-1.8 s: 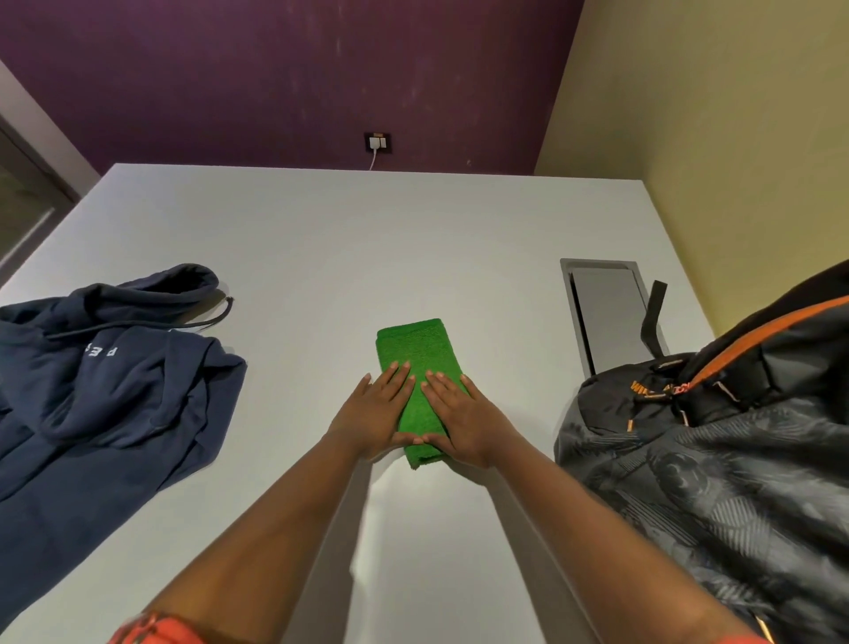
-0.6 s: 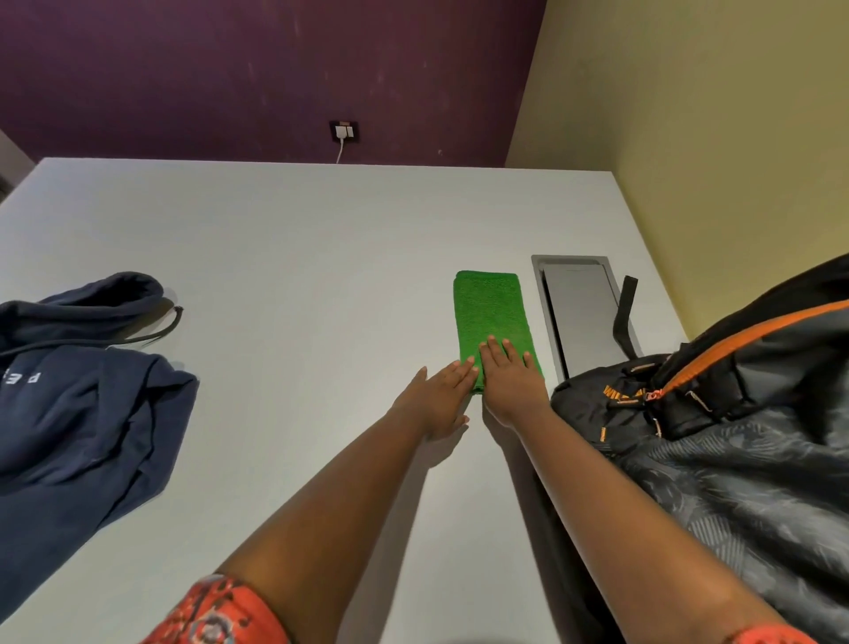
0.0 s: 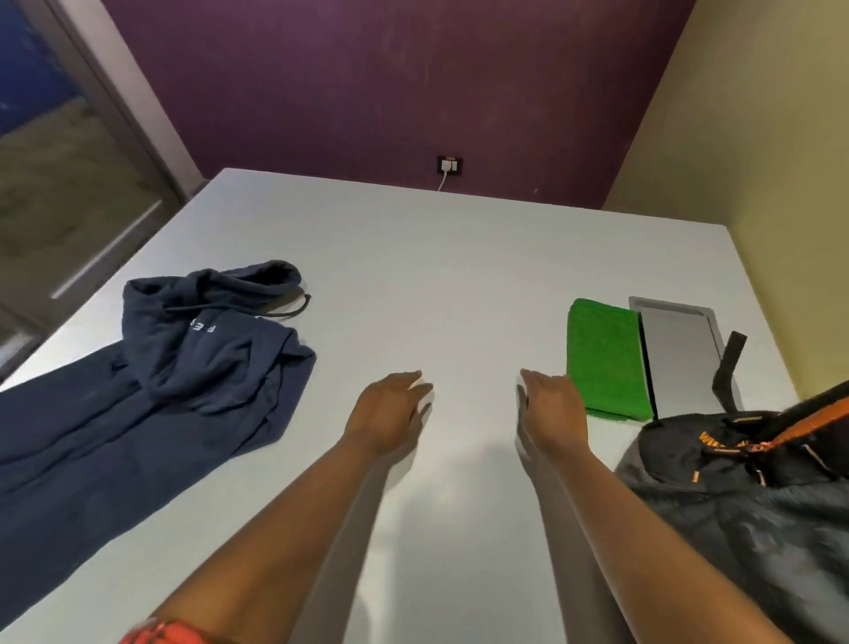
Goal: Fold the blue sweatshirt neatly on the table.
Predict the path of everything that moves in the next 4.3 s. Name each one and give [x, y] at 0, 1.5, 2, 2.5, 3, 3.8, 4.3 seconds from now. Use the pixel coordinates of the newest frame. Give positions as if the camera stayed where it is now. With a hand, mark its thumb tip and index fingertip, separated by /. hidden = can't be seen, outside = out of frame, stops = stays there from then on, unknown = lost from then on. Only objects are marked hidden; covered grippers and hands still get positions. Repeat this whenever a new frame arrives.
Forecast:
navy blue hooded sweatshirt: [139, 418] [192, 522] [199, 499] [321, 481] [317, 454] [321, 395] [321, 391]
left hand: [429, 398]/[431, 378] [332, 556]/[354, 487] [336, 472]/[315, 441] [300, 342]/[301, 331] [213, 234]/[222, 231] [112, 312]/[98, 327] [186, 278]/[210, 234]
right hand: [535, 406]/[528, 393] [364, 464]/[369, 433] [380, 433]/[377, 419] [395, 317]/[411, 284] [459, 324]/[451, 316] [391, 253]/[387, 239] [379, 278]/[387, 251]

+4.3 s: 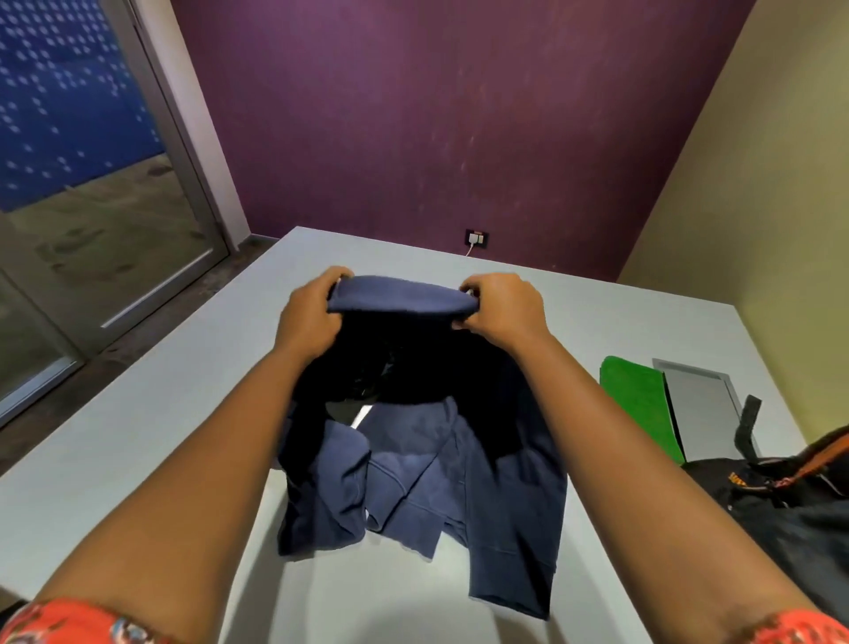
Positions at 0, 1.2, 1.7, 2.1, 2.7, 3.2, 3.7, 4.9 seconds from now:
navy blue hooded sweatshirt: [411, 405] [391, 433] [388, 432] [400, 398] [403, 403] [419, 374] [409, 378] [410, 251]
left hand: [323, 304]/[343, 274] [229, 378]/[224, 374] [239, 358]/[232, 359] [204, 337]/[202, 345] [257, 318]/[198, 339] [412, 394]/[389, 320] [282, 401]/[255, 343] [270, 218]/[274, 191]
right hand: [467, 317]/[471, 297] [427, 460]/[436, 469] [508, 405]/[503, 404] [568, 328]/[581, 306] [484, 441]/[493, 388] [477, 386]/[484, 370] [538, 371]/[533, 348] [553, 247]/[542, 221]

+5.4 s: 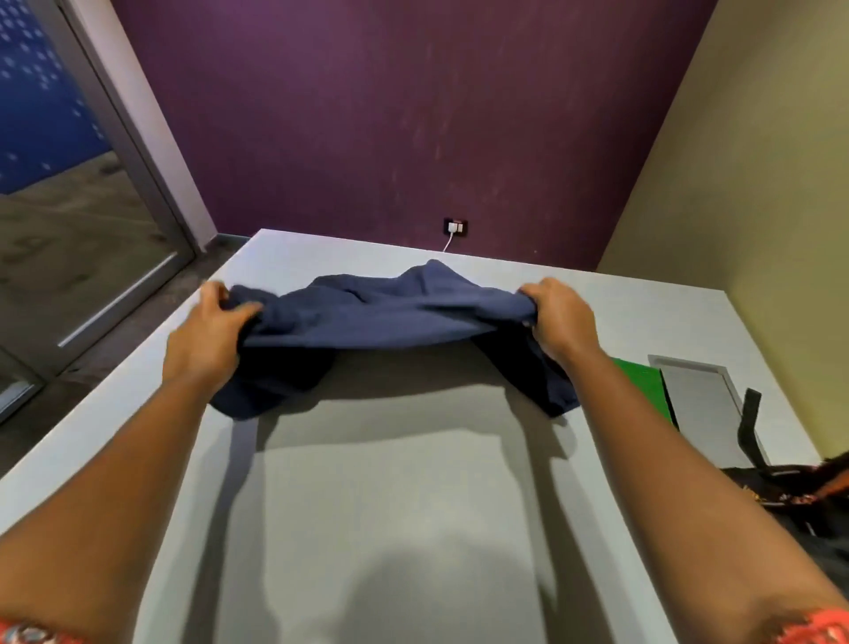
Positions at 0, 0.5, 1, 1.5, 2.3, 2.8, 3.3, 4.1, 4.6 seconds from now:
navy blue hooded sweatshirt: [391, 315] [381, 441] [389, 483] [413, 473] [399, 468] [397, 466] [429, 459] [400, 470] [404, 480]
left hand: [230, 343]/[257, 315] [185, 568]/[191, 546] [299, 515]/[293, 493] [408, 486]/[411, 439] [409, 497]/[401, 432] [411, 499]/[400, 433] [423, 491]/[407, 433] [306, 520]/[290, 467] [233, 566]/[163, 579]
right hand: [527, 324]/[520, 311] [551, 551]/[517, 529] [580, 475]/[582, 467] [538, 417]/[538, 429] [531, 409]/[541, 388] [468, 394]/[501, 366] [601, 344]/[597, 328] [480, 504]/[499, 448] outside/[467, 593]

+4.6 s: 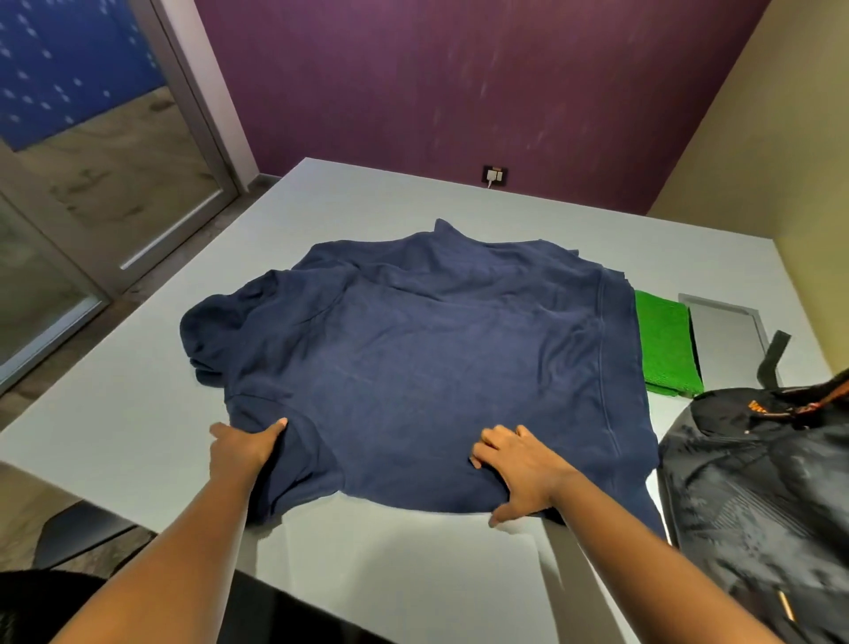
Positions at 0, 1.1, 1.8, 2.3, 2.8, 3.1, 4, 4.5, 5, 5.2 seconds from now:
navy blue hooded sweatshirt: [431, 372] [444, 320] [434, 320] [404, 336] [404, 346] [407, 343] [411, 330] [431, 322] [429, 317] [431, 314]
left hand: [284, 424]/[228, 429] [301, 347]/[304, 329] [270, 369]/[277, 319] [220, 405]/[218, 366] [310, 398]/[281, 406] [272, 320]/[280, 325] [310, 314]/[284, 314] [316, 275]/[310, 285] [319, 328]/[287, 313] [288, 419]/[266, 359]
right hand: [486, 513]/[479, 466] [502, 418]/[500, 375] [535, 408]/[505, 367] [532, 428]/[487, 386] [575, 423]/[550, 387] [613, 364]/[606, 359] [551, 374]/[535, 367] [384, 377]/[397, 362] [387, 321]/[382, 327] [378, 310]/[373, 321]

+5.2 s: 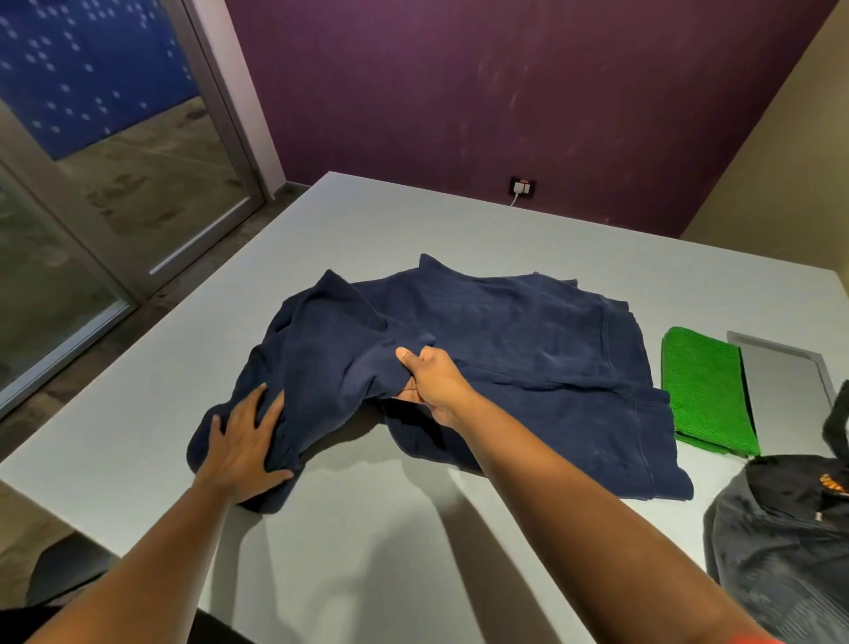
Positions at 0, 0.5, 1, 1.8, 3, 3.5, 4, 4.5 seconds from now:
navy blue hooded sweatshirt: [451, 352] [408, 381] [409, 376] [392, 379] [398, 376] [398, 373] [401, 373] [403, 380]
left hand: [294, 460]/[275, 392] [202, 427]/[221, 379] [306, 420]/[256, 374] [285, 421]/[221, 389] [381, 431]/[369, 382] [421, 458]/[410, 406] [415, 461]/[410, 405] [422, 492]/[418, 423]
right hand: [394, 349]/[388, 361] [440, 305]/[442, 317] [496, 445]/[535, 380] [584, 407]/[566, 396] [675, 433]/[689, 433] [648, 437]/[682, 465] [611, 416]/[611, 427] [653, 459]/[702, 447]

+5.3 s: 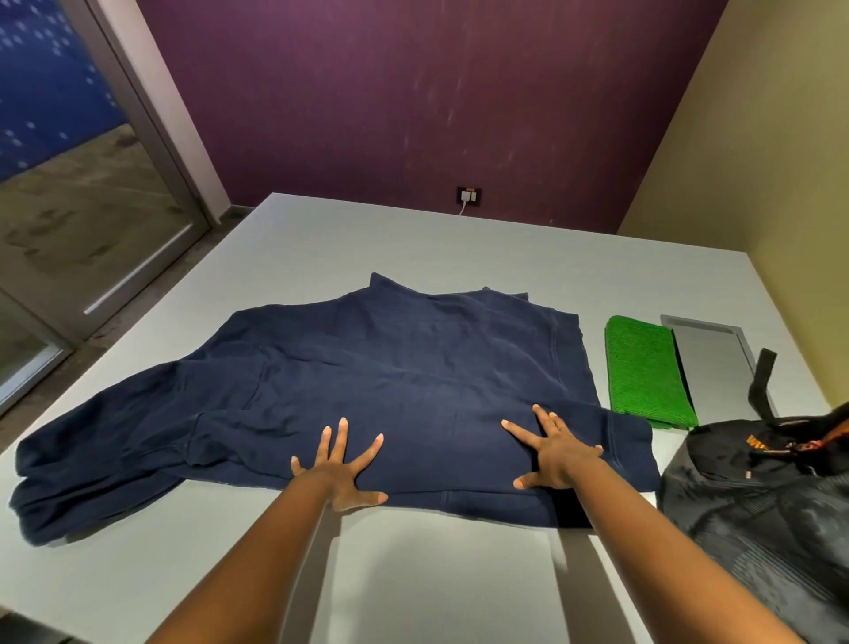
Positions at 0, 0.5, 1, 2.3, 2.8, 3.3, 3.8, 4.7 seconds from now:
navy blue hooded sweatshirt: [365, 405] [376, 423] [402, 425] [431, 429] [432, 433] [410, 411] [375, 441] [384, 457]
left hand: [385, 499]/[379, 437] [392, 500]/[384, 457] [384, 369]/[383, 353] [381, 324]/[376, 304] [398, 328]/[378, 313] [250, 280]/[236, 279] [179, 366]/[176, 363] [359, 432]/[358, 394]
right hand: [513, 485]/[504, 418] [539, 496]/[520, 446] [534, 352]/[530, 338] [518, 407]/[497, 399] [524, 421]/[507, 406] [582, 356]/[574, 346] [600, 415]/[596, 403] [602, 421]/[612, 407]

